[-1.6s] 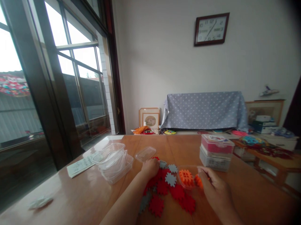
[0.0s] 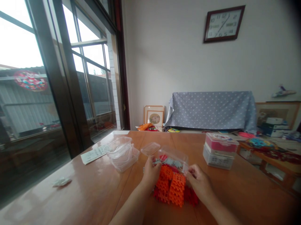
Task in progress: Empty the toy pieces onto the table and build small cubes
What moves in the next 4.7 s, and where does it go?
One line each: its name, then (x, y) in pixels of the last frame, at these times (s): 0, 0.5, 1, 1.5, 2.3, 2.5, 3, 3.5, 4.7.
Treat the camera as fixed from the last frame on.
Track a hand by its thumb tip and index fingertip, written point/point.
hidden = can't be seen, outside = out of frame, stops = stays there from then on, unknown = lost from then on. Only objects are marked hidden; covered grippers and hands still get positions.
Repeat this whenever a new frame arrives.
clear plastic tub: (171, 164) (176, 159) (161, 145) (157, 144) (151, 144) stops
orange toy pieces: (170, 186) (171, 185) (171, 185) (171, 185) (171, 182) (171, 180) (172, 177) (170, 180) (167, 181)
pile of mixed-color toy pieces: (169, 178) (169, 178) (169, 178) (169, 178) (163, 175) (164, 176) (164, 179) (165, 178) (161, 179)
left hand: (161, 163)/(157, 158) (160, 160)/(159, 157) (155, 149)/(152, 153) unknown
right hand: (186, 172)/(189, 175) (191, 168)/(193, 169) (193, 166)/(192, 165) (192, 166)/(191, 168) (177, 195)/(173, 173) (180, 183)/(176, 171) (190, 168)/(191, 167) (182, 170)/(182, 164) (167, 175)/(170, 159)

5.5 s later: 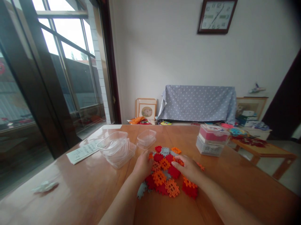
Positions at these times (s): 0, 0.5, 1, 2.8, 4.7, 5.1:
orange toy pieces: (169, 173) (178, 170) (175, 173) (191, 182) stops
pile of mixed-color toy pieces: (165, 173) (165, 171) (167, 173) (172, 178) stops
clear box with cartoon sticker: (214, 133) (214, 133) (214, 133) (214, 133) (180, 151) (178, 152)
crimson toy pieces: (214, 136) (214, 136) (214, 136) (214, 136) (180, 157) (179, 158)
left hand: (151, 160)/(154, 154) (152, 157)/(153, 154) (160, 164)/(159, 157) (205, 137)/(199, 133) (178, 153)/(177, 151) (176, 155)/(173, 156)
right hand: (174, 162)/(174, 158) (159, 182)/(156, 167) (173, 159)/(170, 153) (222, 143)/(232, 137) (191, 153)/(193, 161) (190, 152)/(191, 144)

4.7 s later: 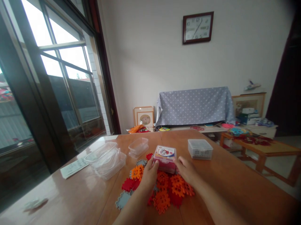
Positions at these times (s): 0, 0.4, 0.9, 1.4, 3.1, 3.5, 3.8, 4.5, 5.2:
clear box with cartoon sticker: (165, 158) (165, 159) (165, 158) (161, 158) (158, 157) (158, 157) (159, 158) (159, 158) (155, 156)
crimson toy pieces: (165, 164) (166, 165) (165, 163) (161, 162) (161, 162) (161, 163) (161, 165) (160, 167) (155, 173)
left hand: (160, 160)/(161, 158) (159, 162)/(158, 164) (164, 166)/(162, 165) (160, 162)/(158, 164) (153, 157)/(151, 160) (148, 154)/(150, 158) (149, 159)/(150, 157) (146, 157)/(147, 155) (132, 154)/(140, 150)
right hand: (174, 159)/(178, 167) (175, 158)/(179, 149) (174, 158)/(177, 148) unknown

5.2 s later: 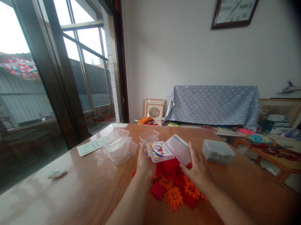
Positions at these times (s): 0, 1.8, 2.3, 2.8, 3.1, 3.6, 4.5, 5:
pile of mixed-color toy pieces: (169, 184) (170, 175) (168, 172) (169, 177) (168, 178) (167, 175) (172, 175) (172, 175)
clear box with cartoon sticker: (172, 151) hidden (177, 138) stops
crimson toy pieces: (168, 167) (172, 162) (173, 161) (174, 163) (169, 162) (166, 161) (173, 164) (174, 164)
left hand: (145, 144)/(154, 142) (175, 173)/(169, 156) (173, 175)/(170, 158) (169, 173)/(168, 160) (167, 167)/(165, 157) (158, 150)/(159, 156) (154, 158)/(153, 151) (162, 156)/(153, 148)

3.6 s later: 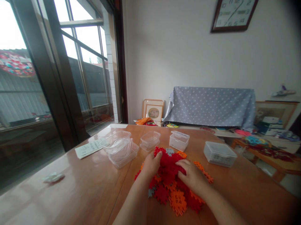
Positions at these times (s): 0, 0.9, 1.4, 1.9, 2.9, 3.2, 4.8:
pile of mixed-color toy pieces: (171, 179) (176, 178) (177, 178) (176, 177) (176, 179) (177, 180) (182, 171)
crimson toy pieces: (169, 164) (177, 166) (178, 166) (176, 165) (174, 166) (175, 166) (180, 162)
left hand: (162, 153)/(162, 158) (157, 160)/(155, 153) (166, 159)/(155, 150) (163, 163)/(162, 160) (159, 151)/(155, 148) (159, 151)/(156, 149) (210, 140)/(212, 145)
right hand: (180, 172)/(175, 164) (195, 156)/(196, 152) (197, 156)/(198, 155) (189, 171)/(188, 156) (216, 156)/(215, 156) (225, 156)/(222, 156) (237, 153)/(226, 156)

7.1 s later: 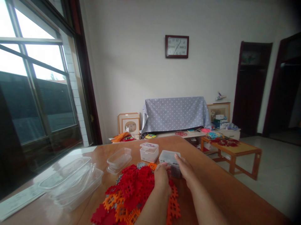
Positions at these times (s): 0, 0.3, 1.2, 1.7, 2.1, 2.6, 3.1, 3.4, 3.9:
plain clear hinged box: (170, 162) (170, 163) (173, 164) (167, 163) (156, 166) (136, 172) (134, 171) (136, 170) (147, 161)
gray toy pieces: (172, 167) (172, 167) (174, 164) (167, 164) (154, 170) (138, 179) (136, 181) (130, 196) (134, 191)
left hand: (167, 165)/(166, 165) (165, 163)/(165, 159) (167, 158)/(169, 153) (157, 154)/(160, 150) unknown
right hand: (175, 157)/(175, 158) (183, 156)/(179, 159) (180, 157)/(178, 160) (174, 162)/(178, 157) (160, 170)/(168, 152) (146, 183)/(149, 160) (145, 181)/(146, 160) (145, 180)/(149, 159) (150, 172)/(164, 153)

